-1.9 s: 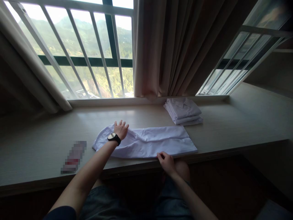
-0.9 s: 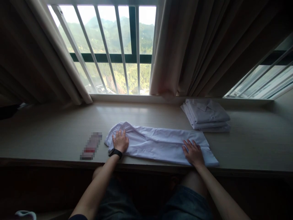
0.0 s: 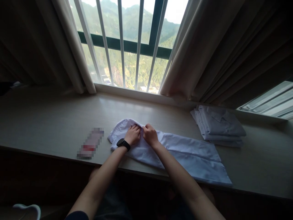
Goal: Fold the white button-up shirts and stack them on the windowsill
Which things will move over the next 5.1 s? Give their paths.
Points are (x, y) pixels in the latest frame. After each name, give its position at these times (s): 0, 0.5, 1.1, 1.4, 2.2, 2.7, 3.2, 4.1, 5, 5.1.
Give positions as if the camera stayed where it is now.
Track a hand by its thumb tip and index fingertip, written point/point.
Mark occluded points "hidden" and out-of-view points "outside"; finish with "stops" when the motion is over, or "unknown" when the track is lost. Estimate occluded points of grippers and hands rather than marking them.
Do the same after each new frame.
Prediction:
white button-up shirt: (167, 151) (168, 151) (171, 152) (171, 152) (171, 152) (171, 152) (171, 152) (162, 149) (159, 146) (159, 147)
left hand: (141, 133)/(143, 130) (134, 127)/(136, 127) (139, 131)/(141, 126) (129, 125)/(127, 120) (157, 153)/(160, 144) (159, 153)/(160, 141) (168, 155)/(170, 147) stops
right hand: (145, 130)/(142, 130) (146, 138)/(143, 132) (149, 146)/(150, 137) (147, 149)/(149, 138) (207, 156)/(211, 150) (209, 160)/(211, 154) (188, 152)/(187, 145) (216, 156)/(217, 158) (219, 156)/(218, 159) (221, 155)/(220, 158)

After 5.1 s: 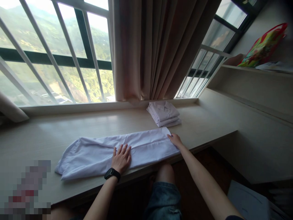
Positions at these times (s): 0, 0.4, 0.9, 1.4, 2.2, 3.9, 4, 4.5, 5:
white button-up shirt: (121, 151) (119, 152) (106, 156) (108, 156) (112, 157) (129, 151) (129, 151) (133, 149) (132, 151)
left hand: (130, 155)/(131, 147) (130, 156)/(132, 147) (123, 152)/(125, 147) (120, 152)/(122, 147) (70, 165)/(64, 171) (143, 171)/(141, 154) (134, 172)/(134, 155) (137, 168)/(140, 157) (128, 168)/(128, 156)
right hand: (168, 135)/(169, 138) (152, 127)/(154, 129) (116, 148)/(115, 147) (123, 158)/(121, 150) (114, 161)/(114, 153) unknown

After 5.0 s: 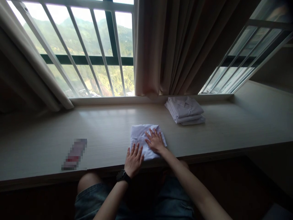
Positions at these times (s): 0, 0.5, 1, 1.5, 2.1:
white button-up shirt: (147, 141) (148, 142) (146, 140) (143, 147) (145, 146)
left hand: (143, 155)/(144, 145) (144, 138)/(145, 130) (141, 134)/(138, 128) (137, 139)/(138, 134) (134, 131)/(133, 127)
right hand: (146, 140)/(145, 132) (146, 143)/(146, 134) (148, 146)/(145, 136) (151, 144)/(150, 138) (152, 134)/(154, 135)

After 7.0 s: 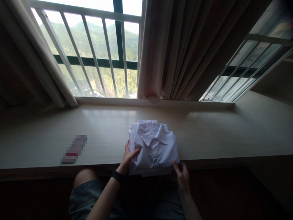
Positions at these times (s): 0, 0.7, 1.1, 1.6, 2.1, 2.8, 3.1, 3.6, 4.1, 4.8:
white button-up shirt: (155, 145) (154, 142) (151, 135) (101, 102) (90, 114) (93, 114) (93, 114) (93, 114) hidden hidden
stack of folded white shirts: (153, 151) (153, 148) (149, 141) (99, 107) (89, 118) (92, 118) stops
white button-up shirt: hidden hidden hidden (147, 138) (147, 138) (149, 133) (156, 134) (151, 135) (94, 111) (84, 108)
white button-up shirt: hidden hidden hidden hidden hidden (156, 160) (156, 160) (156, 160) (154, 151) (141, 139)
left hand: (137, 147)/(130, 140) (151, 146)/(139, 132) (145, 140)/(139, 125) (90, 107)/(89, 97) unknown

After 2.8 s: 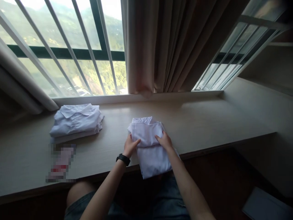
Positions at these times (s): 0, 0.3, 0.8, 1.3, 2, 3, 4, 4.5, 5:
white button-up shirt: (146, 133) (154, 133) (149, 137) (78, 115) (65, 113) hidden (24, 132) stops
white button-up shirt: (154, 161) (154, 161) (154, 161) (153, 151) (139, 144) (71, 124) (115, 109) (149, 115) (156, 142)
left hand: (140, 139)/(135, 134) (148, 139)/(144, 134) (136, 132)/(133, 128) (70, 119)/(64, 115) (96, 123)/(93, 117) (59, 116)/(55, 113) unknown
right hand: (155, 136)/(160, 131) (164, 136)/(168, 130) (166, 151)/(168, 142) (163, 146)/(169, 141) (149, 133)/(148, 129) (141, 158)/(139, 153) unknown

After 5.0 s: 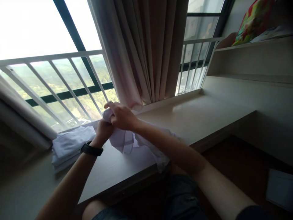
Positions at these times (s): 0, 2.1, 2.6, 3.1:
white button-up shirt: (140, 139) (123, 153) (147, 127) (140, 132)
right hand: (112, 115)/(107, 108) (162, 141)/(159, 138) (166, 81)/(167, 79) (134, 96)/(132, 95)

